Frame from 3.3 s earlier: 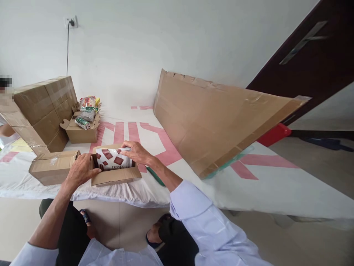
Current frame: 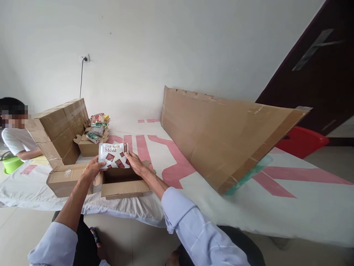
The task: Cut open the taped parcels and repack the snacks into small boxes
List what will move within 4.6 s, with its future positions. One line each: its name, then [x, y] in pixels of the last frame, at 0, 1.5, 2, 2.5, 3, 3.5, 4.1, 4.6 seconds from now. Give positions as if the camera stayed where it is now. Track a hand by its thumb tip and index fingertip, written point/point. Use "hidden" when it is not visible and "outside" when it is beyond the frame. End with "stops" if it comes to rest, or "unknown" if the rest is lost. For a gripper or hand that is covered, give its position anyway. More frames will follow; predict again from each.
white Super Meal snack packet: [114, 156] [137, 149] [139, 149] [139, 151] [141, 154] [142, 156] stops
left hand: [108, 163]/[107, 158] [113, 202]/[116, 182] [109, 191]/[115, 177] [89, 179]/[93, 168] [97, 189]/[102, 167] [101, 181]/[108, 179] [106, 180]/[106, 178] [104, 181]/[103, 178]
right hand: [123, 152]/[122, 155] [146, 150]/[145, 152] [148, 151]/[147, 153] [149, 152]/[148, 154] [150, 156]/[151, 159] [151, 159]/[152, 161] stops

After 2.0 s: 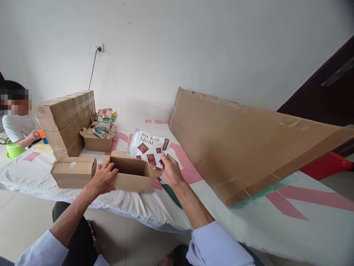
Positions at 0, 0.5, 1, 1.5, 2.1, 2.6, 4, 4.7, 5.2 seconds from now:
small cardboard box (Super Meal parcel): [129, 174] [124, 174] [125, 176] [126, 177] [127, 177] [127, 178] stops
white Super Meal snack packet: [148, 149] [149, 150] [150, 154] [151, 156] [151, 158] [151, 158] [149, 164] stops
left hand: [112, 187]/[119, 173] [92, 173]/[97, 162] [100, 184]/[107, 163] [105, 176]/[112, 175] [110, 176]/[110, 173] [108, 176]/[107, 173] [107, 173]/[108, 164] [104, 181]/[106, 181] [104, 176]/[108, 178]
right hand: [159, 152]/[157, 153] [160, 153]/[157, 155] [161, 157]/[159, 160] [162, 160]/[160, 162] [161, 161]/[159, 162] [161, 162]/[159, 163] [159, 166]/[159, 169] stops

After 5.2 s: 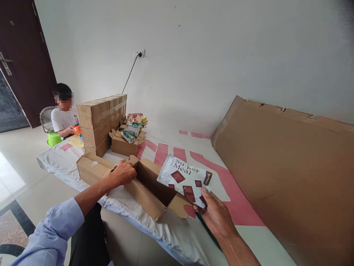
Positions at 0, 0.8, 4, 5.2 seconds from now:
small cardboard box (Super Meal parcel): [150, 189] [121, 152] hidden [119, 140]
white Super Meal snack packet: [185, 180] [173, 159] hidden hidden
left hand: [127, 177]/[131, 181] [101, 150]/[110, 151] unknown
right hand: [201, 186]/[196, 190] [178, 166]/[179, 165] [201, 215]/[202, 217] [205, 217]/[202, 215]

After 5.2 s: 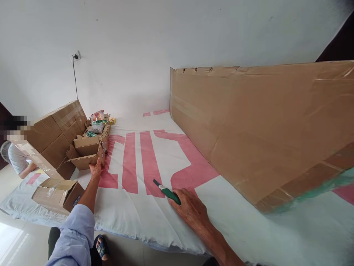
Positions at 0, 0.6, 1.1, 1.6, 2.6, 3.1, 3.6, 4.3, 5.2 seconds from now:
small cardboard box (purple pack parcel): [58, 196] [58, 196] [58, 196] [58, 196] [58, 196] [58, 196] [58, 196] [67, 198] [85, 199]
right hand: [173, 198]/[172, 197] [173, 197]/[173, 199] [172, 197]/[172, 199] [174, 200]/[175, 200] [175, 188]/[179, 191] unknown

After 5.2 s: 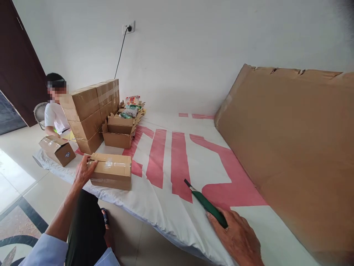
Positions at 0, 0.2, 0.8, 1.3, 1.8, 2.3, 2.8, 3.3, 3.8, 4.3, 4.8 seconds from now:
green utility knife: [207, 205] [207, 205] [211, 195] [156, 167] [139, 163] [136, 162] [137, 162] [143, 160] [147, 162] [148, 161] [153, 163]
small cardboard box (purple pack parcel): [111, 171] [127, 176] [131, 177] [131, 179] [130, 180] [131, 179] [131, 180] [132, 177] stops
left hand: [96, 160]/[93, 158] [110, 168]/[106, 165] [110, 165]/[113, 165] [112, 164]/[113, 167] [112, 167]/[112, 166] [113, 167]/[114, 166] [113, 166]/[116, 164] [115, 166]/[116, 164] [113, 163]/[117, 162] [115, 167]/[116, 164] [116, 167]/[114, 164]
right hand: [210, 214]/[212, 212] [211, 214]/[212, 211] [221, 204]/[219, 208] [159, 169]/[162, 176] [143, 164]/[147, 170] [141, 163]/[145, 168] [144, 163]/[150, 169] [150, 159]/[153, 164] [153, 162]/[156, 166] [154, 160]/[156, 166] [159, 164]/[161, 169]

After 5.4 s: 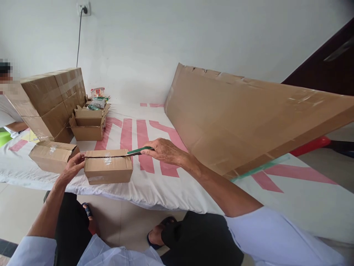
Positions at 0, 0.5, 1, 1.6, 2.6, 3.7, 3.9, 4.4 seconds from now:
green utility knife: [138, 151] [155, 145] [161, 168] [167, 171] [167, 171] hidden hidden hidden
small cardboard box (purple pack parcel): [108, 166] [108, 166] [110, 166] [109, 169] [113, 167] [120, 170] [122, 172] [122, 172]
purple pack: hidden [113, 162] [113, 162] [113, 162] [113, 162] [124, 154] [121, 155] [119, 142]
left hand: [90, 162]/[89, 158] [93, 167]/[93, 152] [91, 175]/[91, 146] [93, 178]/[91, 150] [98, 165]/[94, 151] [93, 161]/[96, 159] [93, 161]/[96, 161] [113, 144]/[107, 132]
right hand: [141, 151]/[146, 156] [161, 148]/[158, 151] [167, 176]/[165, 170] [119, 166]/[125, 151] [138, 162]/[133, 163] [133, 148]/[130, 147] [128, 148]/[126, 147] [131, 137]/[126, 143]

